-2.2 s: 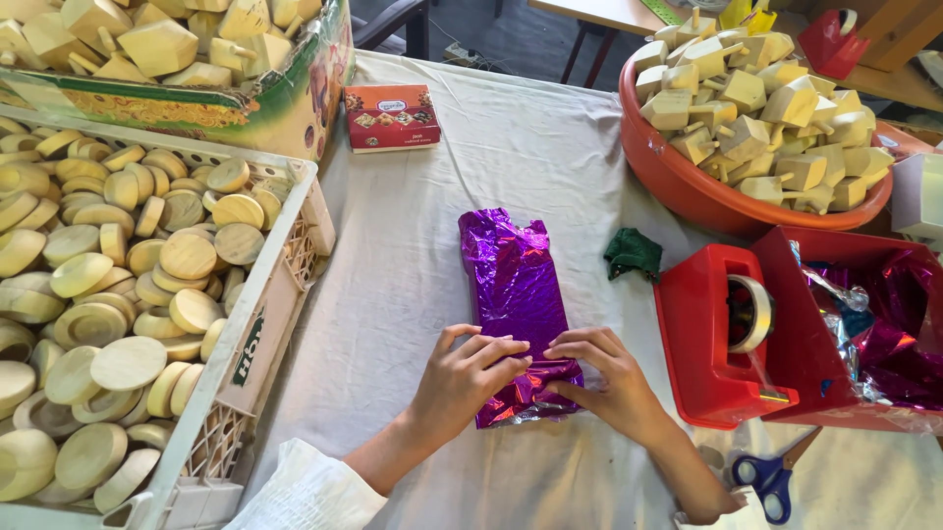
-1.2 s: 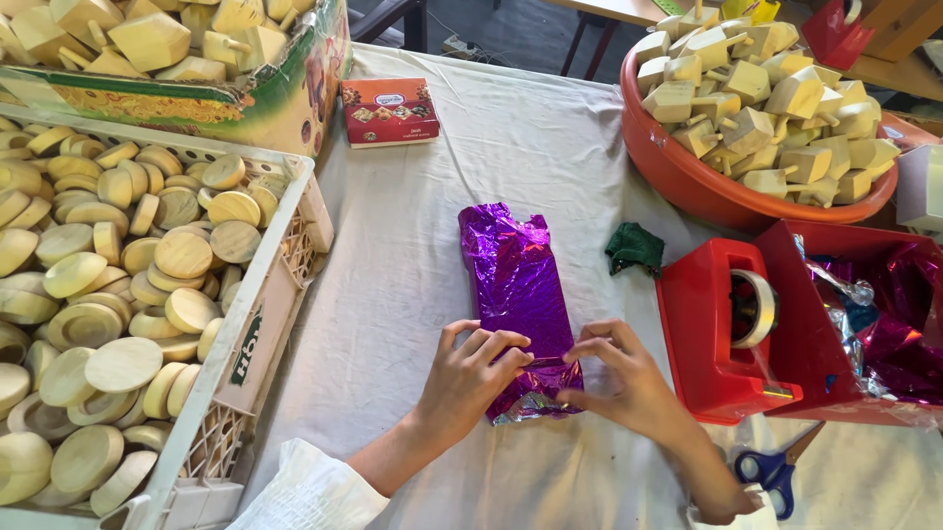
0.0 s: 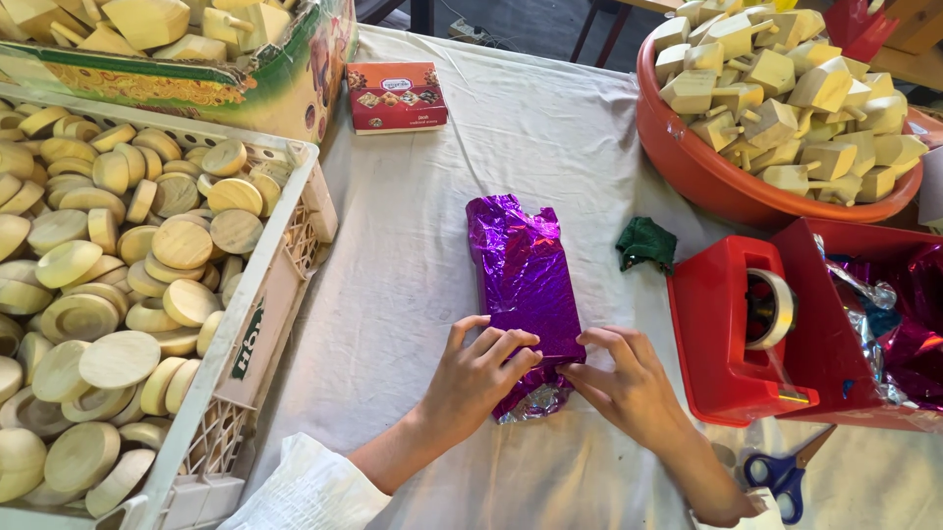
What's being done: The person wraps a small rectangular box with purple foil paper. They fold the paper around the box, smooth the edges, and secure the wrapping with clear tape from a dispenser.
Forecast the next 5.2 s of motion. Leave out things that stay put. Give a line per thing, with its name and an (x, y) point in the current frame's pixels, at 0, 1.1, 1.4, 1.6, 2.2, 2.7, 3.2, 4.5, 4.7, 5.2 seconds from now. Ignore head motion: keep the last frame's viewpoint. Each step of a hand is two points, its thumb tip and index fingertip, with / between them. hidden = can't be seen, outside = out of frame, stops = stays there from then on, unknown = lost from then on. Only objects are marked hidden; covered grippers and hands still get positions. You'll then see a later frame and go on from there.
box wrapped in purple foil: (526, 302) (525, 303) (525, 301) (526, 300) (522, 299) (524, 301) (527, 307) (554, 289) (590, 300) (578, 301)
left hand: (528, 366)/(532, 357) (499, 393)/(503, 378) (510, 396)/(504, 378) (518, 388)/(509, 377) (519, 376)/(537, 352) (523, 370)/(538, 350) (558, 364)/(611, 303) (597, 287)/(603, 264) (593, 257)/(594, 233) (551, 252)/(545, 248)
right hand: (570, 383)/(567, 366) (563, 376)/(569, 345) (562, 374)/(568, 345) (561, 373)/(569, 343) (571, 384)/(571, 344) (560, 372)/(567, 339) (610, 335)/(629, 313) (626, 329)/(630, 303) (631, 339)/(639, 291) (626, 315)/(644, 273)

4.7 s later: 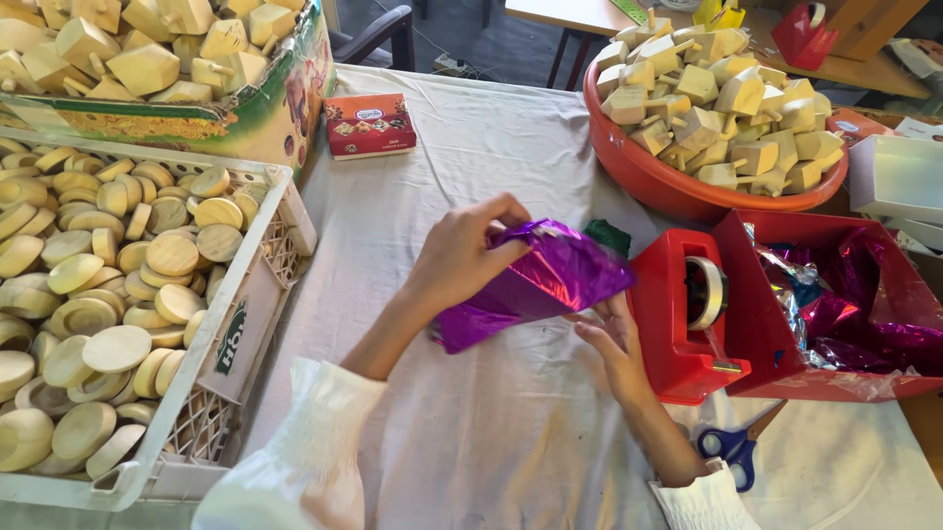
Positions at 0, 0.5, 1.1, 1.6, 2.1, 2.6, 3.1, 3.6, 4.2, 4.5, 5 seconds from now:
box wrapped in purple foil: (528, 287) (522, 291) (522, 295) (525, 293) (517, 298) (519, 307) stops
left hand: (526, 248)/(527, 228) (490, 246)/(488, 244) (489, 257)/(482, 237) (519, 280)/(507, 253) (511, 277)/(508, 270) (510, 288)/(502, 258) (517, 297)/(506, 242) (510, 292)/(515, 277) (495, 303)/(513, 277) (496, 306)/(513, 277) (510, 322)/(510, 288)
right hand: (582, 326)/(589, 282) (567, 301)/(584, 263) (559, 287)/(583, 256) (561, 285)/(593, 271) (572, 287)/(582, 276) (580, 293)/(581, 265) (583, 284)/(584, 267) (563, 303)/(561, 283) (572, 306)/(568, 292) stops

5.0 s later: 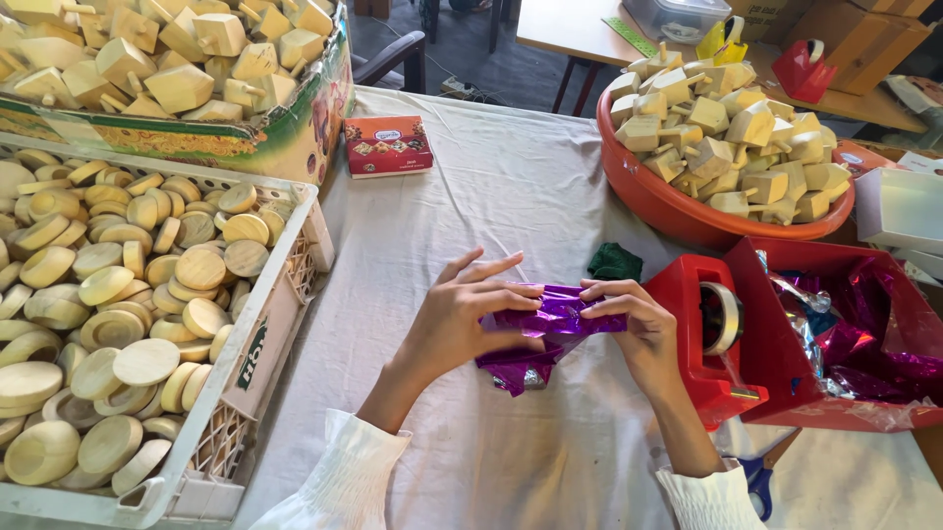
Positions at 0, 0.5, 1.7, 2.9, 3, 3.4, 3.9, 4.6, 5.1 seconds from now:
left hand: (536, 342)/(535, 308) (565, 335)/(567, 287) (567, 309)/(559, 235) (579, 280)/(590, 262) (580, 280)/(591, 265) (584, 296)/(594, 273) (573, 305)/(584, 271) (517, 293)/(518, 268) (503, 297)/(499, 265)
right hand: (594, 325)/(589, 312) (598, 325)/(591, 307) (610, 323)/(590, 305) (590, 316)/(596, 285) (585, 318)/(594, 284) (579, 317)/(596, 278) (581, 312)/(593, 280) (578, 307)/(578, 302) (581, 306)/(583, 303)

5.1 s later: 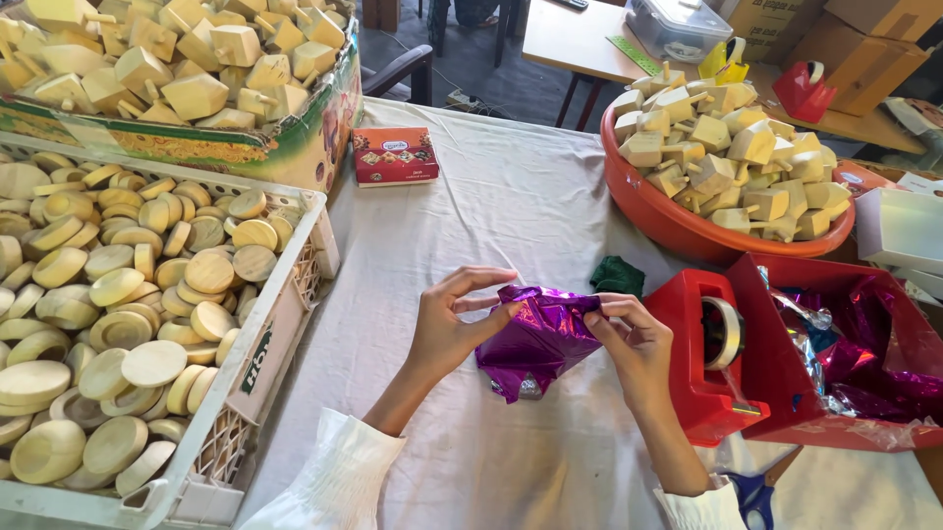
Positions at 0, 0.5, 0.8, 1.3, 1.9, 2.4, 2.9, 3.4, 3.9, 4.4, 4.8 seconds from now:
left hand: (515, 309)/(512, 278) (524, 311)/(516, 295) (510, 303)/(513, 264) (528, 328)/(541, 307) (528, 315)/(542, 305) (537, 324)/(546, 314) (535, 331)/(542, 326) (541, 313)/(534, 310) (550, 321)/(539, 307) (556, 345)/(548, 316) (554, 335)/(541, 314)
right hand: (591, 319)/(594, 316) (592, 320)/(597, 317) (591, 320)/(594, 318) (583, 336)/(592, 326) (585, 334)/(581, 322) (587, 333)/(581, 321) (586, 336)/(577, 332) (585, 346)/(573, 327) (587, 324)/(582, 308) (586, 328)/(584, 313) (573, 340)/(572, 315)

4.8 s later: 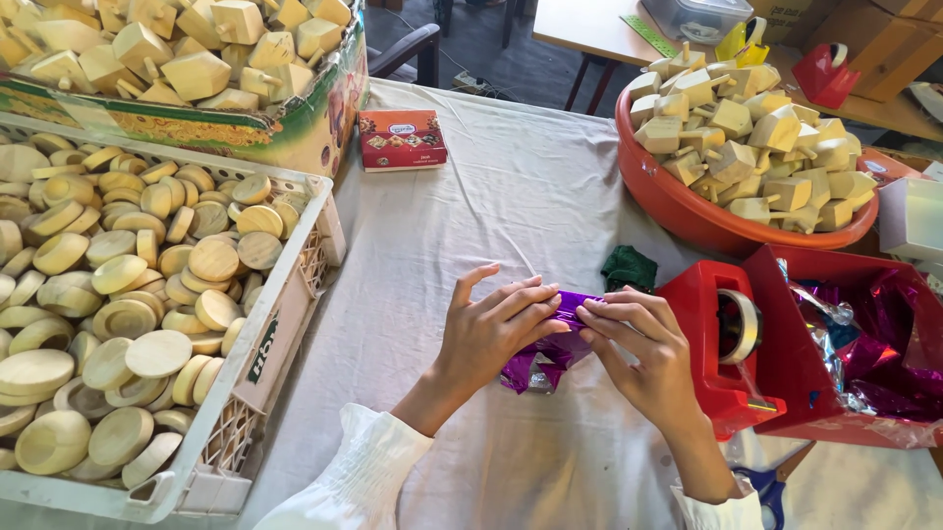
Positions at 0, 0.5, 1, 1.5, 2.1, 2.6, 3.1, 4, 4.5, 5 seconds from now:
strip of clear tape: hidden hidden hidden hidden hidden (751, 379) (752, 370) (767, 371) (754, 401) (754, 407)
left hand: (564, 327)/(552, 306) (558, 335)/(561, 309) (557, 333)/(561, 287) stops
right hand: (584, 332)/(584, 308) (590, 327)/(582, 301) (587, 316)/(579, 294) (588, 319)/(582, 295) (782, 346)/(799, 351) (752, 368)/(766, 383) (765, 376)/(773, 375) (797, 387)/(815, 387) (768, 415)/(789, 424) (758, 417)/(781, 430)

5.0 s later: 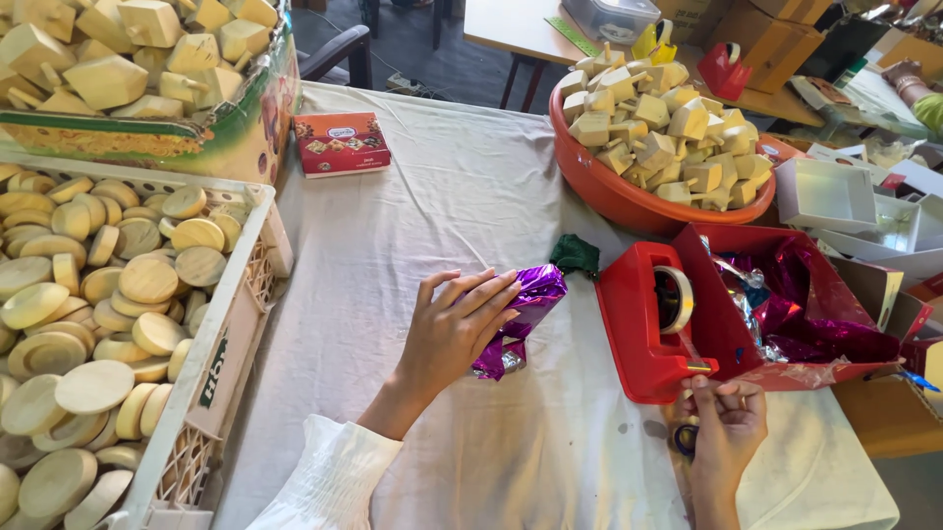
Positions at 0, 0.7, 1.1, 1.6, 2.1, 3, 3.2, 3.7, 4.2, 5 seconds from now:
box wrapped in purple foil: (517, 315) (514, 314) (517, 313) (520, 312) (513, 316) (497, 313) (498, 311) (497, 311) (498, 319) (508, 316)
strip of clear tape: (697, 372) (696, 373) (696, 373) (696, 391) (544, 302) (527, 281) (524, 284) (521, 286) (522, 294) hidden
left hand: (513, 315)/(516, 284) (511, 312)/(514, 284) (511, 312)/(514, 284) (512, 311)/(516, 282) (515, 318)/(517, 289) (513, 317)/(514, 283) (514, 316)/(510, 285) (515, 314)/(506, 295) (518, 320)/(508, 301) (521, 326)/(506, 293)
right hand: (701, 381)/(721, 390) (699, 379)/(723, 393) (697, 376)/(728, 389) (700, 393)/(731, 397) (554, 292)/(579, 287) (539, 268)/(561, 265) (535, 274)/(553, 271) (528, 275)/(550, 273) (526, 290)/(544, 289) (592, 297)/(589, 308)

